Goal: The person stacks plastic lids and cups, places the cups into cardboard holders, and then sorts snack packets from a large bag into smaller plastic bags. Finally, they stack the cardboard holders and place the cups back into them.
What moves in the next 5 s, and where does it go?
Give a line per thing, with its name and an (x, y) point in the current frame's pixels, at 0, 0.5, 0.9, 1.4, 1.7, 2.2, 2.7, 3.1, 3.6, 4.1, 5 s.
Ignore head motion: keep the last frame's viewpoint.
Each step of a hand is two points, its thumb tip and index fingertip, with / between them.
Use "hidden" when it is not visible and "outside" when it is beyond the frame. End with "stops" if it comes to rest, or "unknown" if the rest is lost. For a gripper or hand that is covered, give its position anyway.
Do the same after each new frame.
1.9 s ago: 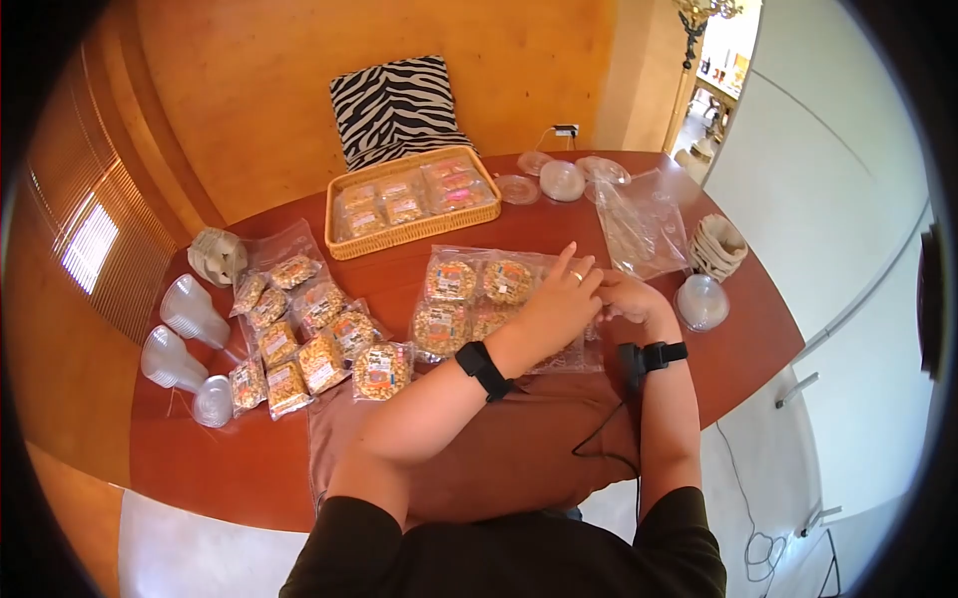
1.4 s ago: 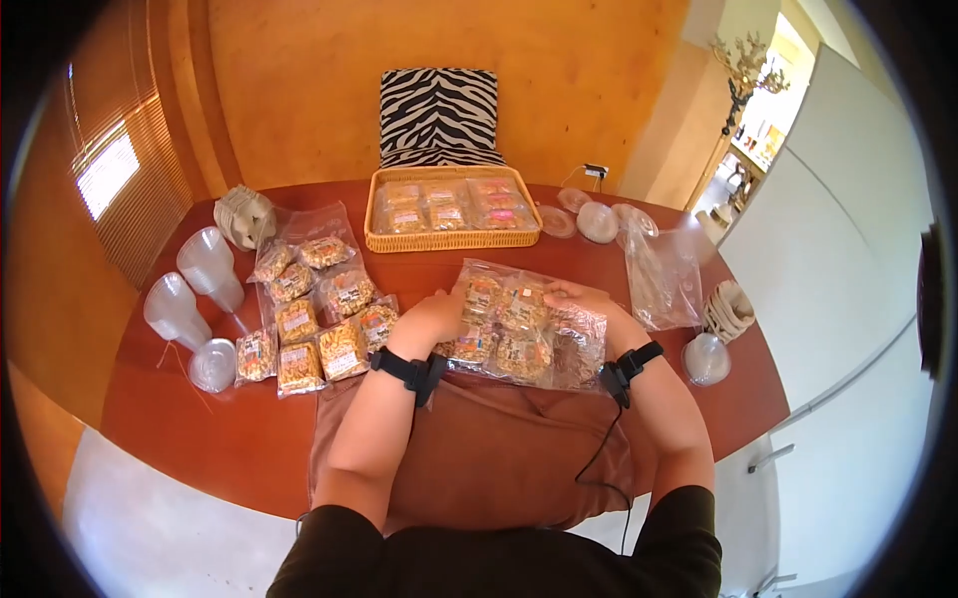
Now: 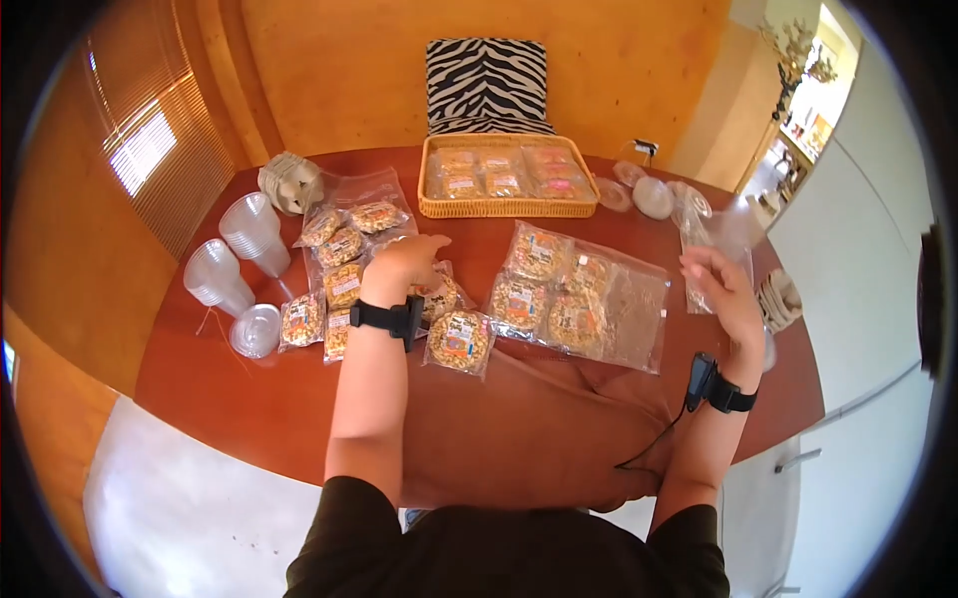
round snack packet: (439, 299) (441, 286) (588, 231) (642, 244) (628, 262) (631, 270) (618, 278) (619, 280) (711, 311) (630, 299) (579, 302)
left hand: (438, 290)/(445, 242) (435, 290)/(442, 257) (571, 211)/(551, 194) (600, 234)/(589, 240) (598, 238)/(589, 247) (585, 239)/(585, 254) (568, 226)/(571, 235) (577, 232)/(574, 233) (504, 296)/(506, 258) (487, 309)/(499, 269) (489, 304)/(485, 289)
right hand: (695, 269)/(688, 250) (643, 304)/(636, 272) (636, 295)/(638, 243) (673, 249)/(670, 236) (670, 251)/(658, 256) (688, 249)/(673, 263) (674, 255)/(658, 254) (646, 276)/(639, 263) (726, 297)/(734, 299) (655, 283)/(650, 284) (602, 298)/(593, 285)

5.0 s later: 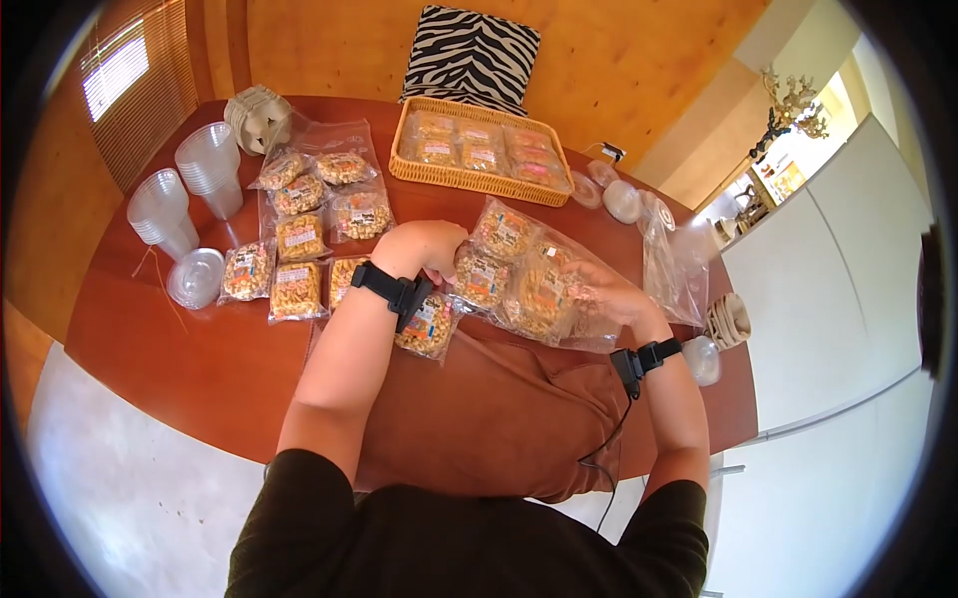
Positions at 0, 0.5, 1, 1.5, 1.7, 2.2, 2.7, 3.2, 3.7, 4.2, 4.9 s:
clear plastic bag filled with snack packets: (539, 281) (532, 280) (539, 285) (569, 301) (584, 310) (593, 307) (596, 297) (571, 289) (554, 281) (561, 275) (565, 280)
round snack packet: (545, 290) (508, 284) (500, 287) (498, 285) (498, 285) (494, 294) (503, 285) (491, 287) (486, 283) (492, 291) (502, 288)
left hand: (451, 278)/(449, 263) (448, 284)/(463, 249) (477, 286)/(474, 245) (469, 280)/(478, 216) (504, 266)/(504, 202) (552, 261)/(534, 222) (555, 250)/(562, 222) (549, 260)/(544, 224) (530, 219)/(524, 215) (526, 222)/(529, 215) (521, 235)/(528, 231)
right hand: (570, 290)/(560, 275) (540, 277)/(528, 266) (543, 280)/(526, 274) (573, 300)/(549, 279) (615, 333)/(592, 320) (615, 349)/(611, 349) (611, 279)/(610, 279) (585, 275)/(601, 247) (597, 271)/(599, 266) (606, 285)/(599, 263) (606, 296)/(606, 285)

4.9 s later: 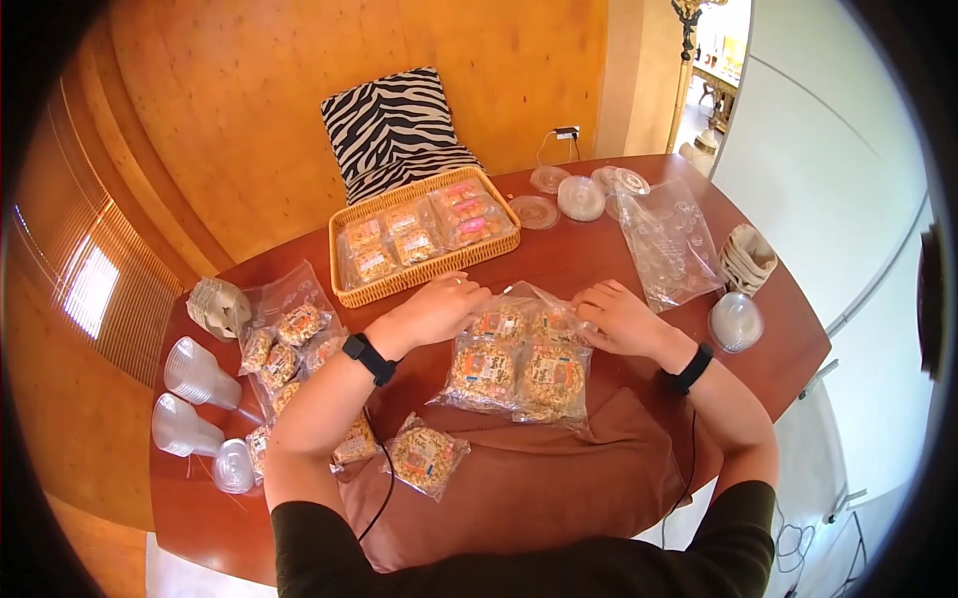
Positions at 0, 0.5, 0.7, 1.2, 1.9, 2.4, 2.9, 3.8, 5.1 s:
clear plastic bag filled with snack packets: (519, 359) (521, 363) (524, 365) (523, 361) (511, 348) (439, 254) (371, 224) (368, 240) (378, 241)
left hand: (474, 315)/(478, 309) (472, 347)/(480, 322) (510, 377)/(510, 325) (477, 370)/(454, 327) (475, 369)/(473, 356) (268, 308)/(274, 288) (124, 380)/(117, 357) (116, 381)/(105, 359) (351, 429)/(335, 376)
right hand: (590, 329)/(583, 320) (602, 361)/(594, 346) (578, 370)/(572, 332) (612, 371)/(626, 355) (554, 329)/(544, 317) (480, 231)/(470, 227) (384, 209)/(378, 208) (363, 287)/(380, 241) (620, 280)/(644, 261)

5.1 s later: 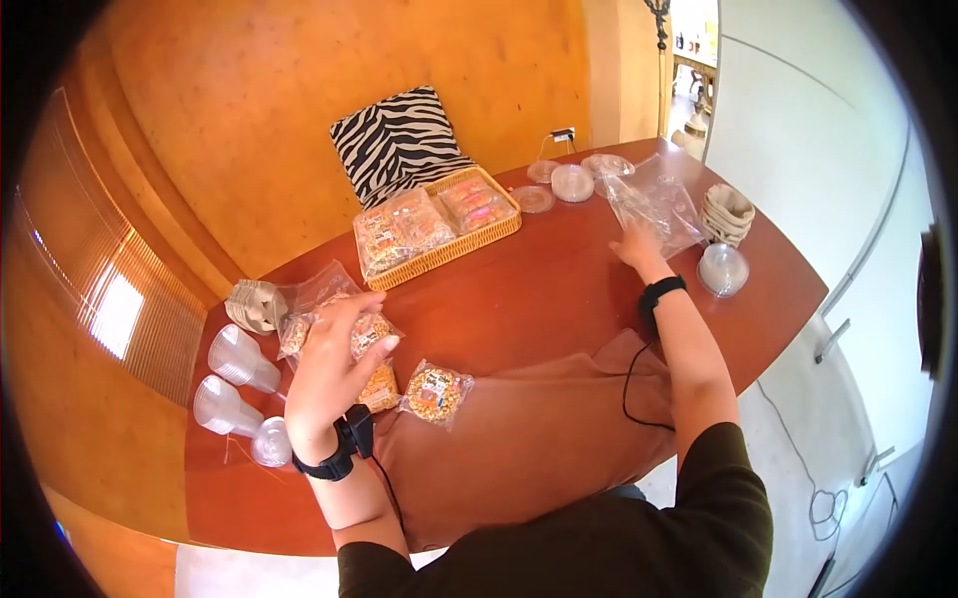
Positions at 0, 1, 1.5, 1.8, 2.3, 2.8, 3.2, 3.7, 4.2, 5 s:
clear plastic bag with white print: (654, 206) (465, 244) (429, 269) (453, 237) (450, 333) (480, 324) (480, 323) (493, 305) (492, 314) (489, 312)
round snack packet: (434, 393) (434, 393) (434, 393) (434, 393) (434, 393) (434, 393) (440, 394) (460, 345) (584, 246) (585, 310)
left hand: (389, 341)/(377, 298) (392, 290)/(389, 269) (364, 306)/(358, 285) (346, 302)/(337, 282) (440, 355)/(433, 312) (486, 377)/(487, 331) (445, 405)/(436, 353) (461, 348)/(446, 315) (562, 340)/(536, 318) (547, 370)/(540, 359)
right hand: (611, 245)/(630, 227) (463, 342)/(448, 320) (545, 205)/(520, 231) (539, 217)/(535, 207) (519, 387)/(500, 363) (530, 338)/(520, 313) (518, 346)/(501, 311) (502, 362)/(471, 300) (597, 253)/(593, 234) (602, 300)/(585, 289)

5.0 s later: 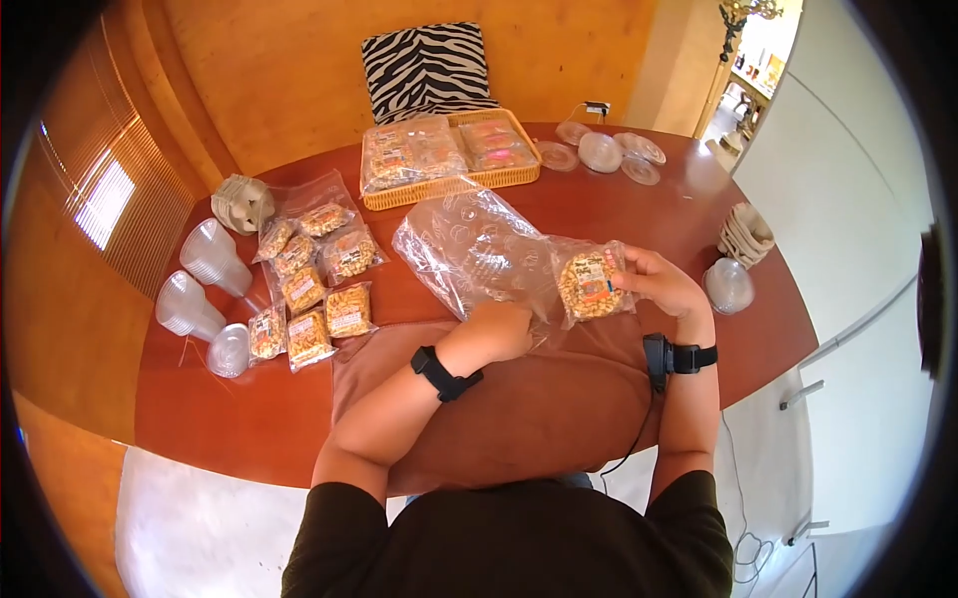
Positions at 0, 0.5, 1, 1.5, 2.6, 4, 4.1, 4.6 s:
clear plastic bag with white print: (486, 257) (485, 263) (480, 293) (500, 303) (481, 285) (493, 285) stops
round snack packet: (591, 283) (571, 261) (485, 259) (463, 269) (455, 238) stops
round snack packet: (350, 253) (350, 253) (350, 253) (350, 253) (350, 253) (375, 236) (409, 217) (548, 224)
left hand: (532, 334)/(528, 320) (553, 322)/(546, 316) (579, 357)/(572, 348) (432, 311)/(431, 271) (430, 297)/(437, 258) (371, 221)/(369, 215) (403, 207)/(405, 197) (530, 243)/(512, 210)
right hand: (611, 277)/(595, 260) (589, 257)/(578, 247) (511, 259)/(506, 264) (516, 307)/(487, 297) (496, 294)/(462, 268) (584, 255)/(579, 225) (578, 248)/(572, 220) (572, 211)/(565, 184)

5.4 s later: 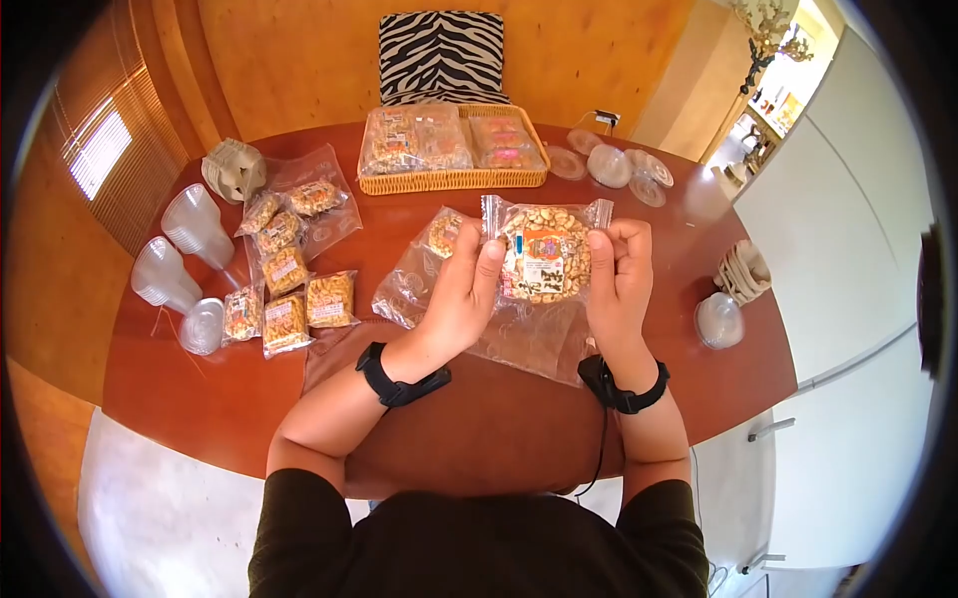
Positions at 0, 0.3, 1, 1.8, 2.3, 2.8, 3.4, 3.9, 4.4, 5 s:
clear plastic bag with white print: (486, 306) (486, 306) (486, 306) (498, 297) (499, 291) (519, 306) (481, 303) (466, 309) (487, 314) (487, 314)
round snack packet: (545, 253) (540, 263) (597, 270) (656, 277) (616, 306) (521, 311) (437, 300) (425, 291) stops
round snack packet: (278, 232) (278, 232) (278, 232) (278, 232) (278, 232) (278, 232) (278, 232) (278, 232) (275, 236) (369, 190)
left hand: (498, 239)/(500, 235) (482, 236)/(487, 256) (545, 227)/(536, 225) (550, 348)/(569, 340) (561, 327)/(577, 317) (480, 264)/(509, 233) (411, 277)/(430, 245) (365, 242)/(364, 212) (303, 229)/(290, 212) (354, 177)/(354, 159)
right hand: (597, 233)/(600, 239) (589, 255)/(575, 223) (654, 244)/(644, 226) (686, 241)/(685, 240) (627, 270)/(632, 280) (554, 290)/(549, 294) (480, 300)/(480, 300) (518, 311)/(514, 308) (612, 298)/(607, 257) (512, 261)/(512, 219)

